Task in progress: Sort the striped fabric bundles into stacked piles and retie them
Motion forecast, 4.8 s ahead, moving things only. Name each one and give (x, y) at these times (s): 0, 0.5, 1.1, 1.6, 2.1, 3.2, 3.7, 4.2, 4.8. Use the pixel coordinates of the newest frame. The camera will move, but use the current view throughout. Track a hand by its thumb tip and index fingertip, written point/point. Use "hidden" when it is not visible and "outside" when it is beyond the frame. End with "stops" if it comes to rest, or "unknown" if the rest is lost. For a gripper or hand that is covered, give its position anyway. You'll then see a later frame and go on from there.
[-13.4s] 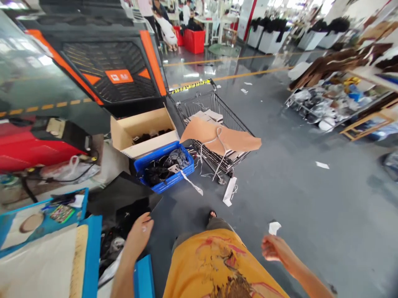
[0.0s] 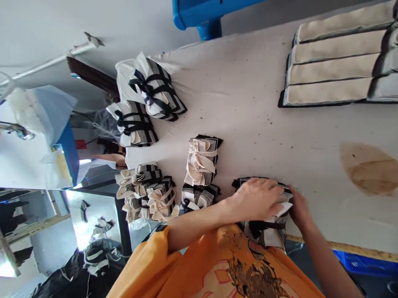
striped fabric bundle with dark brown ties: (264, 211) (271, 211) (277, 212) (300, 212) (298, 218) (292, 210) (303, 214) (298, 212) (304, 224)
dark brown fabric strip: hidden hidden (276, 195) (295, 194) (305, 202) outside (303, 197) (304, 191) (300, 164)
dark brown fabric strip: hidden hidden (282, 231) (314, 236) (354, 279) (354, 279) (354, 279) (354, 279) (336, 255)
left hand: (280, 200)/(279, 186) (219, 157)/(223, 151) (273, 211)/(260, 189) (307, 203)/(303, 187) (288, 212)/(280, 207) unknown

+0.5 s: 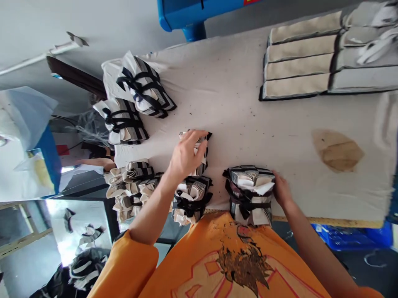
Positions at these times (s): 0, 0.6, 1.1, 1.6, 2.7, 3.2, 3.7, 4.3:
striped fabric bundle with dark brown ties: (258, 194) (264, 196) (284, 194) (282, 198) (277, 193) (286, 194) (282, 194) (287, 203)
dark brown fabric strip: hidden (264, 183) (280, 180) (288, 186) (382, 247) (286, 181) (287, 176) (280, 149)
dark brown fabric strip: hidden (268, 210) (295, 210) (324, 238) (324, 238) (324, 238) (324, 238) (311, 220)
left hand: (209, 144)/(212, 140) (260, 194)/(248, 177) (289, 184)/(285, 171) (271, 190)/(265, 188) unknown

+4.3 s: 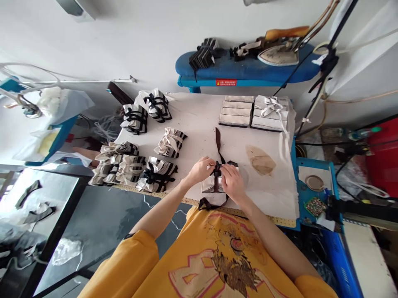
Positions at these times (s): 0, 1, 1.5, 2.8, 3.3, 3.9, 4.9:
dark brown fabric strip: (216, 174) (216, 174) (216, 175) (207, 183) (200, 154) stops
left hand: (211, 165)/(214, 165) (216, 162)/(220, 165) (216, 174)/(217, 174) (210, 172)/(210, 174) (203, 176)/(206, 174) (205, 187)/(212, 181) (207, 178)/(207, 173)
right hand: (223, 175)/(219, 168) (221, 174)/(220, 166) (221, 174)/(220, 166) (221, 173)/(220, 165) (236, 179)/(242, 168) (227, 190)/(238, 175) (239, 179)/(240, 179)

